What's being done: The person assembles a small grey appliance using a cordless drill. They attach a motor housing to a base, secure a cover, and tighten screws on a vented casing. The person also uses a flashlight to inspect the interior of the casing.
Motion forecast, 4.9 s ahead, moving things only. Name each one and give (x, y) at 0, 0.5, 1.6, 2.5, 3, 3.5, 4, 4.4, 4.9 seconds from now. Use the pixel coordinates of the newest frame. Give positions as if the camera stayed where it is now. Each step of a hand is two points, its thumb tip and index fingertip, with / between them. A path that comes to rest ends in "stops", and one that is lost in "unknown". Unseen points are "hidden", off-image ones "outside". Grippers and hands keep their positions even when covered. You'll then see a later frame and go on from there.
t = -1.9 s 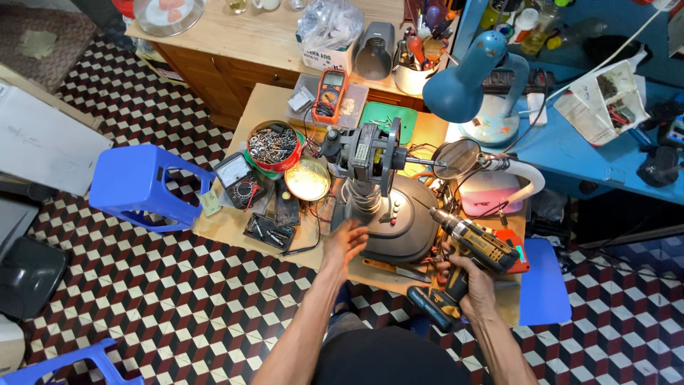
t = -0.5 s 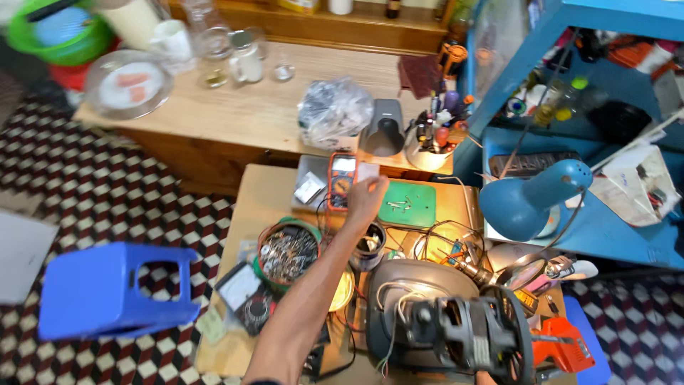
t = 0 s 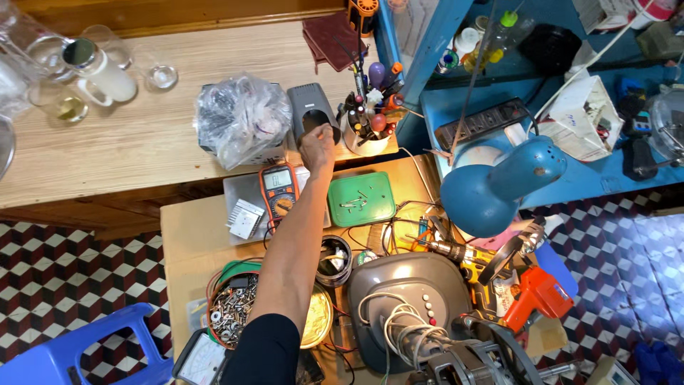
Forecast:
grey vented motor cover: (311, 112) (317, 123) outside outside outside outside outside outside outside
left hand: (332, 127)/(327, 125) (331, 131)/(329, 130) outside outside/(293, 376) outside outside outside/(213, 372) outside/(159, 383) outside

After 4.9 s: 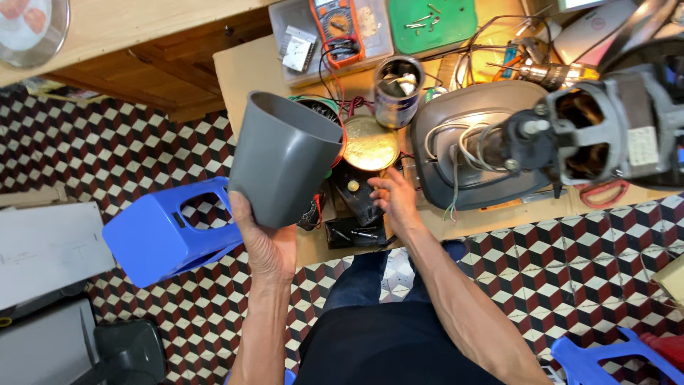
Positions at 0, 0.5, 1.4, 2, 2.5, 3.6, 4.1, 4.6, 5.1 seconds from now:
grey vented motor cover: (283, 158) (297, 158) (308, 169) (347, 163) (479, 182) (668, 114) (673, 121) stops
grey fan body with base and motor: (497, 147) (497, 147) (497, 147) (497, 147) (497, 147) (643, 237) (634, 228) (594, 209) (581, 203)
round gold tin with red rim: (370, 143) (381, 118) (403, 120) stops
left hand: (236, 197)/(253, 168) (252, 192)/(273, 170) (267, 192)/(317, 182) (302, 186)/(351, 178) (448, 247)/(402, 154) (591, 192)/(570, 50) (584, 196)/(578, 56) (584, 195)/(565, 66) (582, 196)/(572, 64)
right hand: (383, 183)/(383, 169) (402, 159)/(396, 139) (391, 178)/(395, 176) (435, 228)/(432, 220) (553, 212)/(551, 204) outside outside outside outside

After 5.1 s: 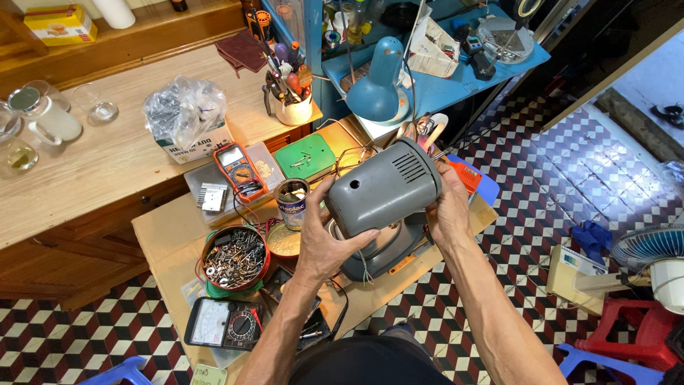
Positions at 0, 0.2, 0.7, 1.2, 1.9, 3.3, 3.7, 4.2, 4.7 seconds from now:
grey vented motor cover: (383, 188) (382, 187) (379, 187) (377, 186) (380, 183) (389, 188) (391, 193) (373, 202) (415, 201)
grey fan body with base and motor: (383, 242) (383, 242) (384, 242) (384, 242) (383, 238) (380, 242) (367, 234) (361, 245) (364, 257)
left hand: (376, 236)/(333, 179) (379, 235)/(333, 179) (377, 229)/(330, 177) (379, 230)/(327, 176) (376, 235)/(324, 176) (330, 216)/(347, 203) (344, 229)/(380, 239) (354, 221)/(365, 201) (354, 216)/(365, 203)
right hand: (429, 172)/(429, 166) (429, 169)/(425, 169) (427, 172)/(425, 176) (435, 170)/(422, 167) (431, 169)/(427, 163) (429, 171)/(424, 169) (432, 175)/(429, 171) (414, 168)/(406, 159) (440, 149)/(431, 147)

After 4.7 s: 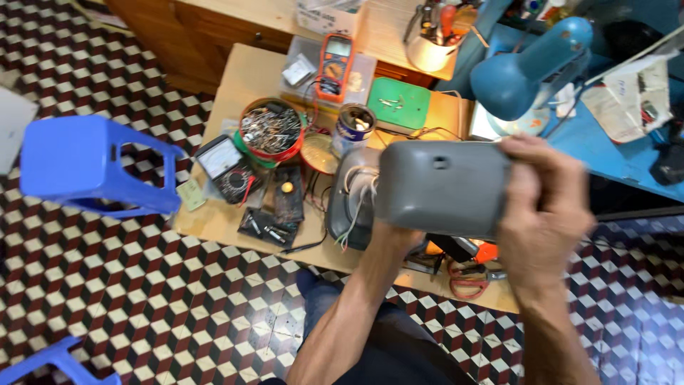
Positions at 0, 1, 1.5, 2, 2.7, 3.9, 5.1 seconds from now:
grey vented motor cover: (444, 188) (410, 213) (408, 202) (415, 198) (418, 198) (434, 197) (440, 186)
grey fan body with base and motor: (369, 209) (275, 226) (296, 226) (306, 223) (311, 218) (337, 212) (336, 205)
left hand: (392, 169)/(413, 167) (322, 208)/(328, 206) (335, 206)/(337, 205) (345, 206)/(347, 206) (347, 211)/(348, 209) (442, 218)/(427, 170) (447, 196)/(443, 170)
right hand: (522, 160)/(515, 150) (437, 195)/(428, 193) (425, 184)/(416, 183) (436, 181)/(420, 181) (443, 176)/(439, 174) (457, 189)/(451, 183) (451, 192)/(450, 192)

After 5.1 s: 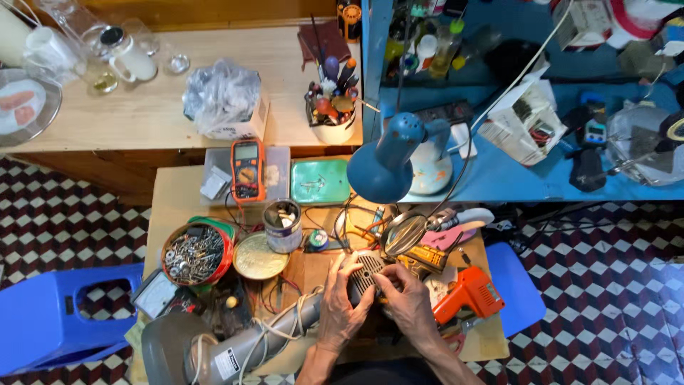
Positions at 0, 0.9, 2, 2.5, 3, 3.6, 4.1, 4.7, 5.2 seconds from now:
grey vented motor cover: (363, 276) (360, 272) (369, 281) (360, 290) (364, 270) stops
grey fan body with base and motor: (251, 344) (252, 347) (313, 306) (291, 312) (264, 320) (265, 320) (263, 322) (259, 326) (257, 331)
black and yellow flashlight: (587, 169) (587, 169) (587, 169) (582, 133) (529, 177) (412, 273) (409, 275) (422, 273) (524, 177)
left hand: (373, 287)/(358, 263) (366, 287)/(361, 274) (364, 285)/(361, 277) (355, 289)/(352, 284) (361, 272)/(356, 264) (362, 279)/(358, 273) (362, 279)/(359, 273) (363, 275)/(361, 268) (364, 272)/(361, 267)
right hand: (378, 278)/(380, 275) (371, 279)/(371, 277) (569, 173)/(559, 177) (569, 123)/(601, 126) unknown

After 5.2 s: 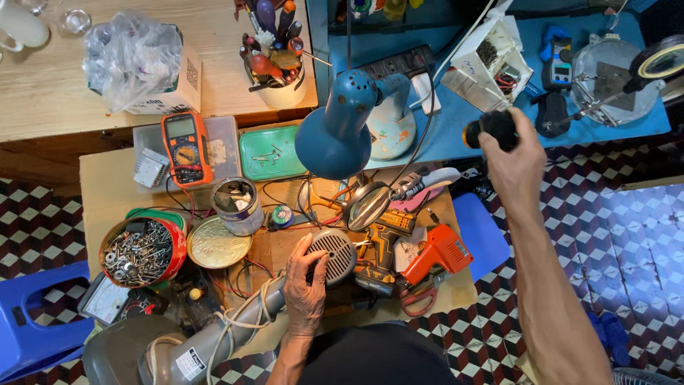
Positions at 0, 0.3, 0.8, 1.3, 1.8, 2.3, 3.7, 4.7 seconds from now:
black and yellow flashlight: (492, 132) (465, 123) stops
left hand: (326, 257)/(322, 251) (328, 258)/(323, 251) (322, 257)/(319, 249) (294, 248)/(290, 250) (301, 255)/(298, 244) (327, 257)/(323, 248) (336, 259)/(337, 251) (332, 270)/(303, 232)
right hand: (485, 136)/(508, 111) (460, 130)/(480, 106) (327, 296)/(348, 228) (320, 293)/(339, 230) (322, 292)/(342, 228) (327, 289)/(341, 228) stops

